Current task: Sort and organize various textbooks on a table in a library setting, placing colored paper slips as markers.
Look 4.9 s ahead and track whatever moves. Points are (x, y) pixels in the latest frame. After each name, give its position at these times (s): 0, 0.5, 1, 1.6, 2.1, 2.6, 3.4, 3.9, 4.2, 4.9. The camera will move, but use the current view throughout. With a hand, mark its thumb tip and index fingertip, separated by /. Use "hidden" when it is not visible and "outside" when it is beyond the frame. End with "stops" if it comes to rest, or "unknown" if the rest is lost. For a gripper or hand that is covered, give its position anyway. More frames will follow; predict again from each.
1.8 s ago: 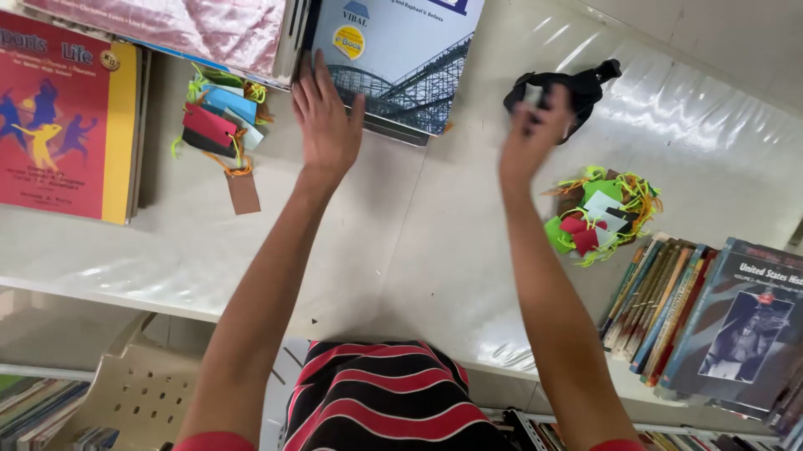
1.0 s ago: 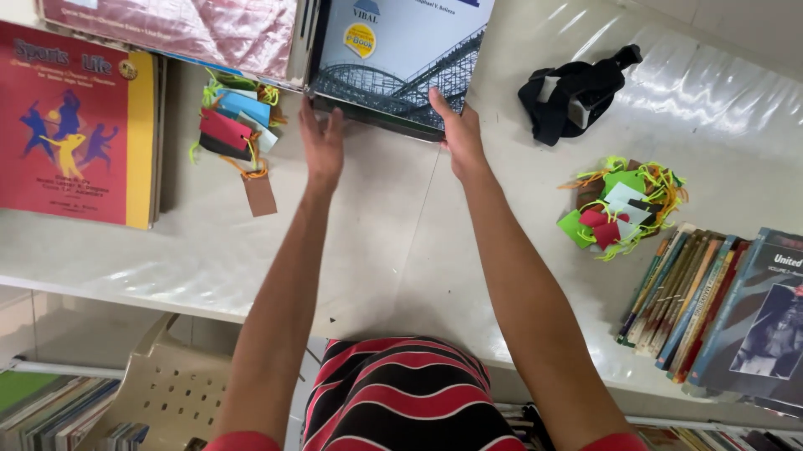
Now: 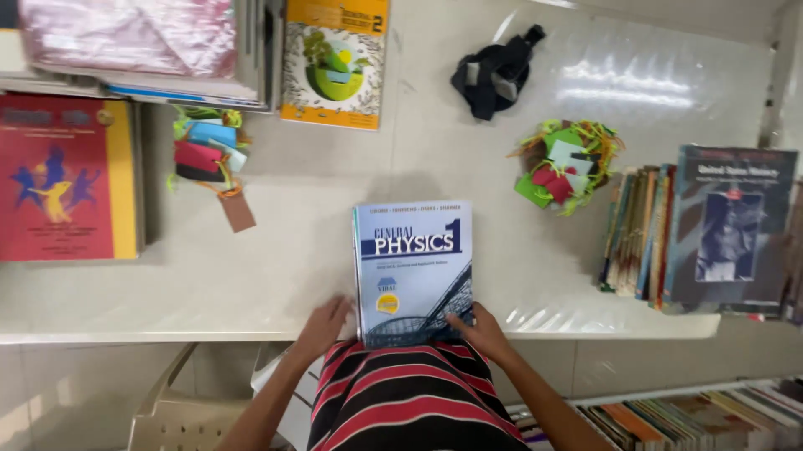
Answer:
blue General Physics 1 textbook: (415, 272) (423, 291) (410, 321) (432, 325) (506, 308) (751, 260) (755, 270) (758, 267) (754, 269) outside
teal Principles of Marketing textbook: hidden hidden (412, 289) (412, 289) (412, 289) (412, 289) (412, 289) (412, 289) (412, 289) (399, 274)
left hand: (350, 301)/(359, 311) (388, 259)/(359, 218) (379, 271)/(369, 243) (409, 322)/(399, 298) (439, 326)/(429, 298) (657, 265)/(645, 226) (676, 277)/(661, 242) (681, 271)/(649, 231) (643, 310)/(634, 272) (372, 283)/(340, 250)
right hand: (449, 315)/(459, 303) (460, 259)/(492, 225) (459, 271)/(462, 261) (465, 293)/(470, 269) (515, 314)/(522, 301) (747, 265)/(792, 248) (731, 270)/(764, 251) (746, 269)/(771, 253) (760, 272)/(789, 258) (424, 291)/(449, 264)

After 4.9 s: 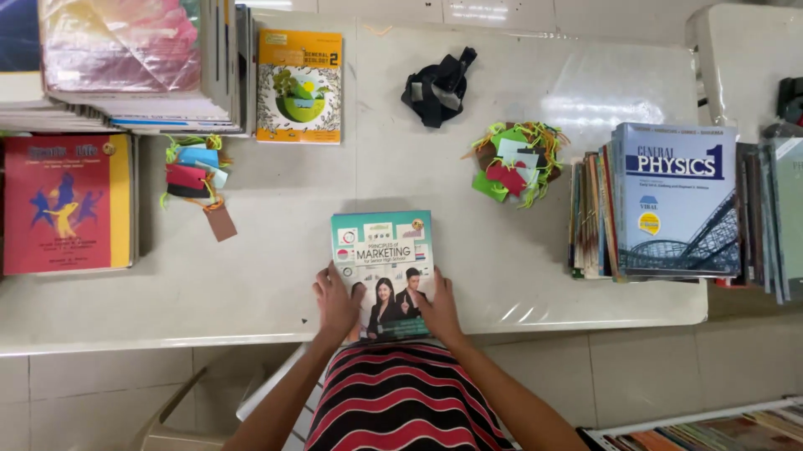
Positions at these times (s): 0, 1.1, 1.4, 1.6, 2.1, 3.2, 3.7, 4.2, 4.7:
teal Principles of Marketing textbook: (385, 276) (606, 250) (768, 252) (754, 238) (694, 230) (690, 227) (697, 228) (691, 225) (691, 225)
blue Empowerment Technologies textbook: hidden (392, 284) (392, 284) (392, 284) (392, 284) (392, 284) (392, 284) (384, 286) (413, 269)
left hand: (362, 290)/(330, 261) (535, 280)/(524, 235) (660, 292)/(650, 244) (669, 265)/(666, 220) (632, 242)/(616, 211) (649, 238)/(622, 212) (632, 240)/(618, 216) (360, 274)/(337, 256) (381, 304)/(355, 278)
right hand: (412, 294)/(433, 266) (635, 290)/(670, 277) (801, 295)/outside (790, 261)/outside (720, 254)/(744, 237) (716, 258)/(727, 236) (747, 273)/(767, 243) (464, 307)/(478, 271) (434, 301)/(445, 289)

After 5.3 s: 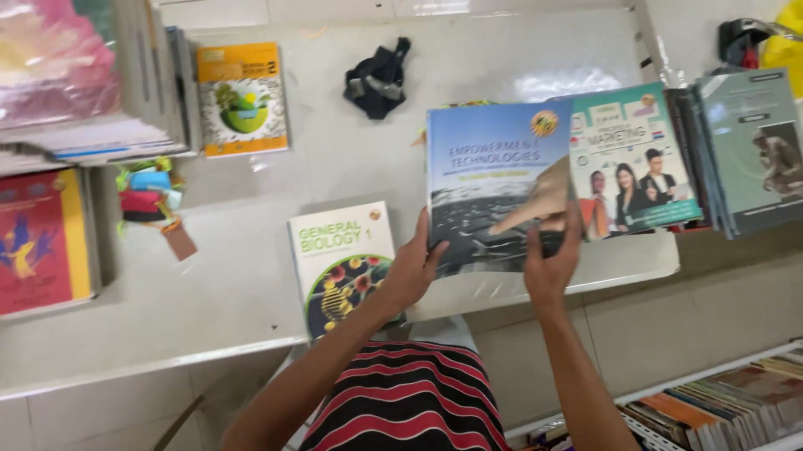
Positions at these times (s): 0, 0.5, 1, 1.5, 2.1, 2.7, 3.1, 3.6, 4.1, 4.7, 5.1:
blue Empowerment Technologies textbook: (499, 188) (599, 155) (601, 153) (601, 146) (620, 145) (620, 145) (620, 145) hidden hidden hidden hidden
white and green General Biology 1 textbook: (345, 268) (345, 268) (345, 268) (345, 268) (342, 267) (383, 257) (436, 223) (608, 155) (599, 159) (598, 152) (629, 139)
left hand: (442, 242)/(421, 206) (574, 194)/(544, 169) (577, 189)/(537, 166) (458, 227)/(430, 197) (314, 285)/(288, 268) (335, 270)/(325, 251) (378, 238)/(370, 228) (566, 177)/(547, 142) (578, 180)/(552, 152) (475, 223)/(451, 194) (309, 278)/(268, 262)
right hand: (531, 227)/(571, 204) (629, 187)/(652, 160) (636, 179)/(654, 151) (599, 189)/(627, 161) (367, 283)/(383, 258) (407, 267)/(417, 259) (474, 241)/(485, 230) (669, 163)/(698, 136) (645, 150)/(659, 128) (628, 146)/(653, 119) (390, 240)/(393, 209)

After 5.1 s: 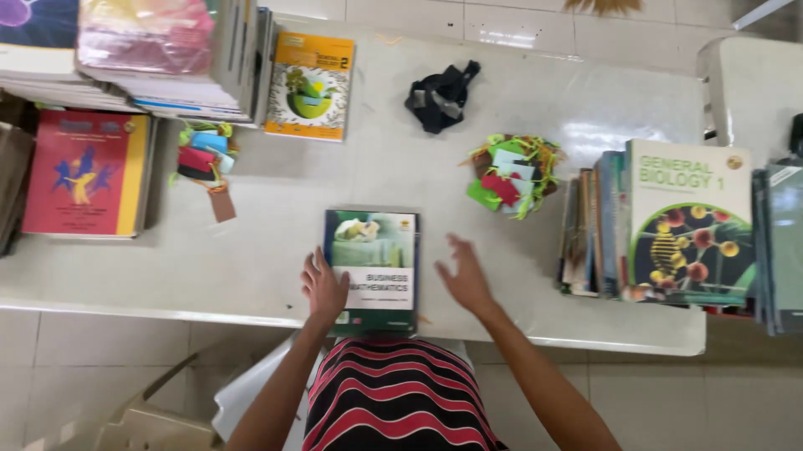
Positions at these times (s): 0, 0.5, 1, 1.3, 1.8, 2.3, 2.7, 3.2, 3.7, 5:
green Business Mathematics textbook: (371, 272) (383, 272) (462, 277) (600, 226) (675, 224) (679, 216) (699, 243) (701, 242) (701, 242) hidden
green Business Mathematics teacher's manual: hidden hidden (379, 276) (379, 276) (379, 276) (379, 276) (374, 286) (369, 268) (413, 286) (676, 238)
left hand: (348, 274)/(316, 248) (358, 301)/(336, 270) (431, 298)/(419, 274) (549, 276)/(539, 233) (641, 285)/(631, 245) (613, 286)/(611, 246) (390, 275)/(371, 247) (358, 297)/(344, 263) (387, 279)/(389, 268) (649, 260)/(639, 222)
right hand: (438, 264)/(449, 235) (403, 286)/(422, 265) (488, 300)/(498, 291) (649, 264)/(686, 240) (702, 248)/(728, 228) (712, 248)/(742, 232) (634, 256)/(646, 248) (365, 302)/(383, 273) (431, 304)/(444, 299) (720, 265)/(744, 249)

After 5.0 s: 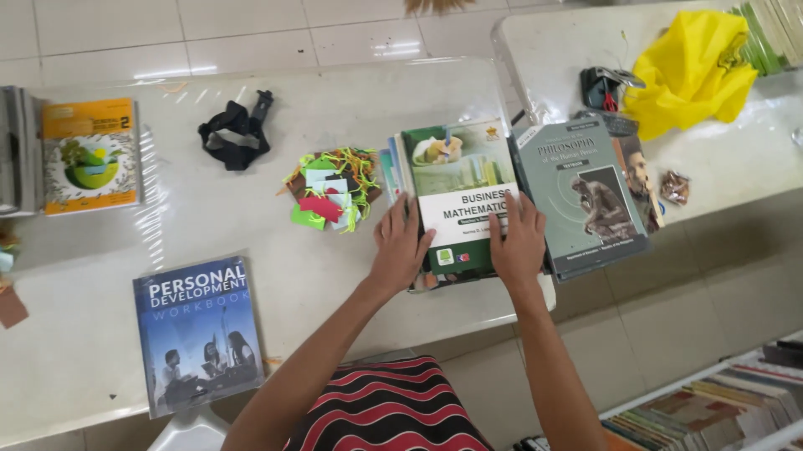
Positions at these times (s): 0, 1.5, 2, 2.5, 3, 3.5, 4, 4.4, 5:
green Business Mathematics teacher's manual: (464, 200) (509, 209) (509, 209) hidden hidden hidden hidden hidden hidden
blue Personal Development workbook: (199, 335) (238, 306) (401, 237) (474, 202) (476, 203) (490, 196) stops
neon green yarn piece: hidden hidden (229, 306) (229, 306) (229, 306) (229, 306) (220, 300) (233, 280) hidden
orange yarn piece: hidden hidden (259, 343) (259, 343) (259, 343) (256, 340) (239, 318) (242, 302) (199, 316)
left hand: (430, 232)/(412, 199) (170, 310)/(188, 303) (324, 260)/(331, 252) (438, 227)/(412, 198) (404, 246)/(379, 218) (287, 354)/(255, 338) (234, 333)/(233, 325) (230, 302)/(235, 295) (195, 301)/(198, 291)
right hand: (492, 217)/(508, 195) (286, 302)/(285, 309) (455, 251)/(453, 236) (499, 209)/(509, 188) (496, 205)/(520, 178) (430, 224)/(438, 198) (300, 354)/(289, 333) (254, 326)/(255, 295) (197, 318)/(184, 298)

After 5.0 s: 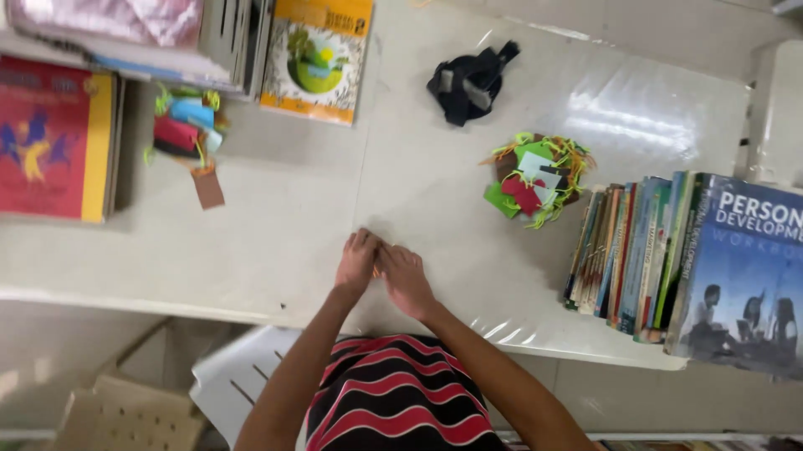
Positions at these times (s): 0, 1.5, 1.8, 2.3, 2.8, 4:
orange General Biology 2 textbook: (316, 56) (372, 87) (328, 109) (327, 117) (486, 177) (749, 262)
orange yarn piece: (376, 269) (356, 213) stops
right hand: (384, 276)/(377, 251) (374, 85)/(394, 67) (372, 129)/(391, 111) (366, 144)/(368, 123) (520, 233)/(533, 195) (763, 296)/(790, 281)

